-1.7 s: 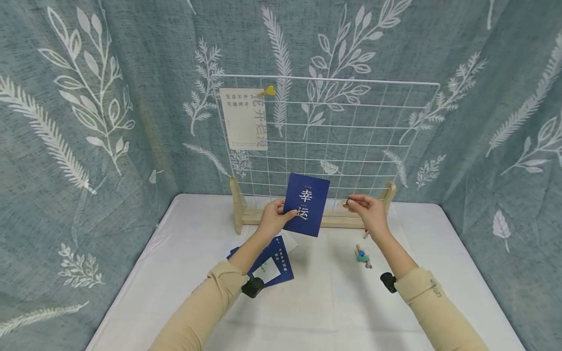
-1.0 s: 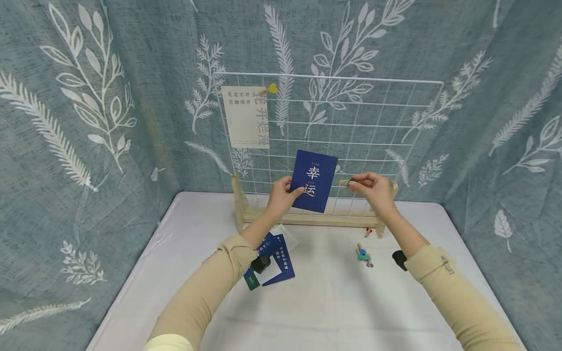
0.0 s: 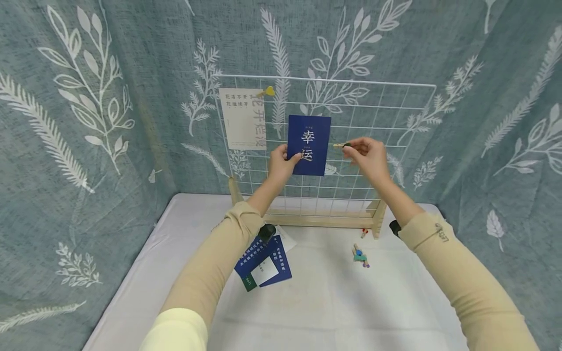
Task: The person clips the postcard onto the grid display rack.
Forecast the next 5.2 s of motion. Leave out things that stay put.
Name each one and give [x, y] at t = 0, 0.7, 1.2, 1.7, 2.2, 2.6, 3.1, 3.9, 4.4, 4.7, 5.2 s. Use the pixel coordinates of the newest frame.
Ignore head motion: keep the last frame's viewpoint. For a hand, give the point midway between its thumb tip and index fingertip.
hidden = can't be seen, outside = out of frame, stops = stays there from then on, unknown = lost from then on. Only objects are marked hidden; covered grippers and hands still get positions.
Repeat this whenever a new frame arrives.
navy postcard with two large characters: [308, 145] [312, 129] [313, 121] stops
wooden clip with dark green heart: [342, 145] [349, 124] [348, 99] [346, 92] [340, 93] stops
left hand: [288, 153] [291, 137] [292, 131] [291, 127] [290, 126] [293, 126] [292, 128] [280, 127] [277, 127] [277, 127] [280, 133]
right hand: [332, 148] [339, 127] [337, 105] [336, 97] [331, 97] [328, 98] [328, 96] [335, 98] [340, 97] [340, 99] [338, 112]

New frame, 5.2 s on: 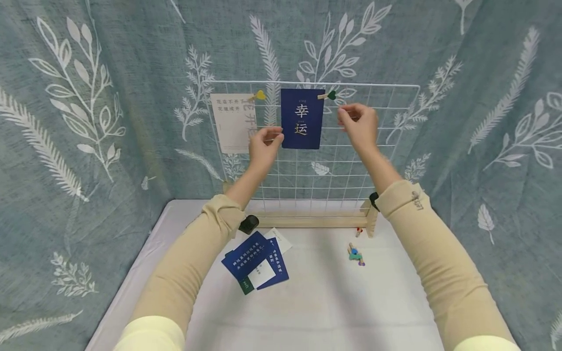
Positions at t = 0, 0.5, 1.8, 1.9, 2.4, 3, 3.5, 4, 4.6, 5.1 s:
left hand: [272, 134] [276, 142] [258, 171] [257, 175] [249, 191] [243, 208] [239, 221] [236, 233] [230, 255] [227, 259]
right hand: [327, 112] [329, 126] [337, 160] [337, 164] [339, 186] [345, 205] [346, 218] [348, 231] [351, 242] [352, 245]

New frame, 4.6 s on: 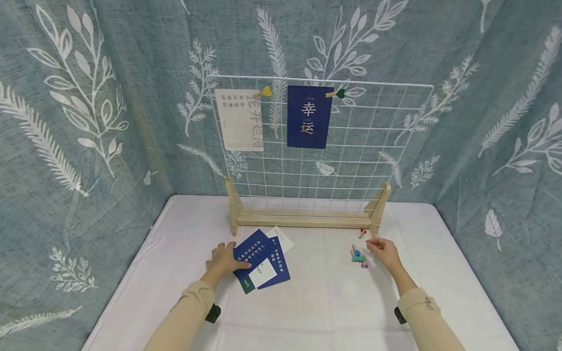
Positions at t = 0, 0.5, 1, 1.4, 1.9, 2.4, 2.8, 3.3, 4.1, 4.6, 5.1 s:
navy postcard with two lines of text: [251, 253] [251, 251] [251, 250] [250, 251] [250, 251] [250, 251] [250, 251] [252, 251] [273, 239] [284, 240] [287, 243]
wooden clip with purple heart: [364, 264] [364, 264] [364, 264] [364, 264] [363, 264] [362, 263] [364, 264] [367, 262] [368, 254] [368, 247] [368, 247]
left hand: [232, 252] [229, 256] [229, 255] [229, 255] [228, 255] [228, 256] [228, 255] [228, 252] [247, 241] [259, 243] [262, 248]
right hand: [354, 242] [354, 245] [354, 251] [356, 256] [351, 257] [351, 259] [351, 259] [349, 259] [357, 253] [356, 244] [357, 243]

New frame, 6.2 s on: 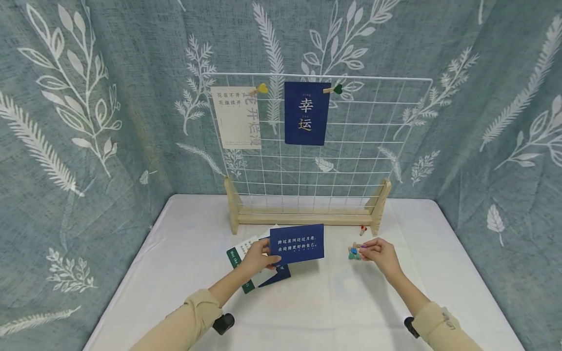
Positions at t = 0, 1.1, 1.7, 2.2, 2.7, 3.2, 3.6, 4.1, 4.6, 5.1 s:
navy postcard with two lines of text: [297, 244] [312, 225] [324, 208] [336, 193] [343, 185] [353, 169] [356, 156] [357, 143] [362, 132] [369, 132]
wooden clip with purple heart: [361, 246] [363, 246] [367, 240] [381, 219] [382, 213] [385, 188] [391, 167] [395, 147] [406, 124] [421, 102]
left hand: [269, 249] [283, 229] [295, 214] [305, 201] [311, 191] [319, 176] [321, 163] [320, 150] [325, 140] [330, 138]
right hand: [349, 245] [353, 243] [356, 235] [367, 218] [370, 208] [373, 185] [379, 165] [383, 146] [397, 122] [410, 99]

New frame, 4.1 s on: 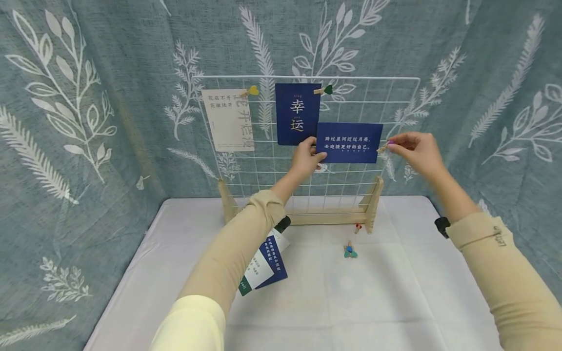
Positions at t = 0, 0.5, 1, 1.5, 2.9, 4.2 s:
navy postcard with two lines of text: [349, 143] [353, 132] [360, 131] [364, 127] [366, 117] [367, 120]
wooden clip with purple heart: [385, 146] [396, 123] [409, 101] [410, 95] [400, 93] [398, 99]
left hand: [313, 151] [317, 141] [322, 138] [326, 136] [329, 125] [329, 129]
right hand: [374, 145] [387, 121] [399, 98] [399, 93] [386, 90] [385, 96]

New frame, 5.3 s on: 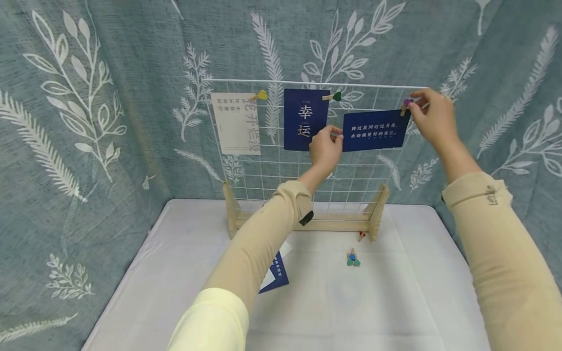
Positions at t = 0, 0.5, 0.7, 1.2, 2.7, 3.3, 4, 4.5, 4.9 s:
left hand: [329, 135] [322, 135] [323, 138] [319, 145] [256, 206] [239, 223] [238, 239] [237, 247] [230, 252]
right hand: [396, 101] [402, 105] [403, 106] [396, 115] [351, 204] [345, 220] [345, 234] [346, 242] [348, 248]

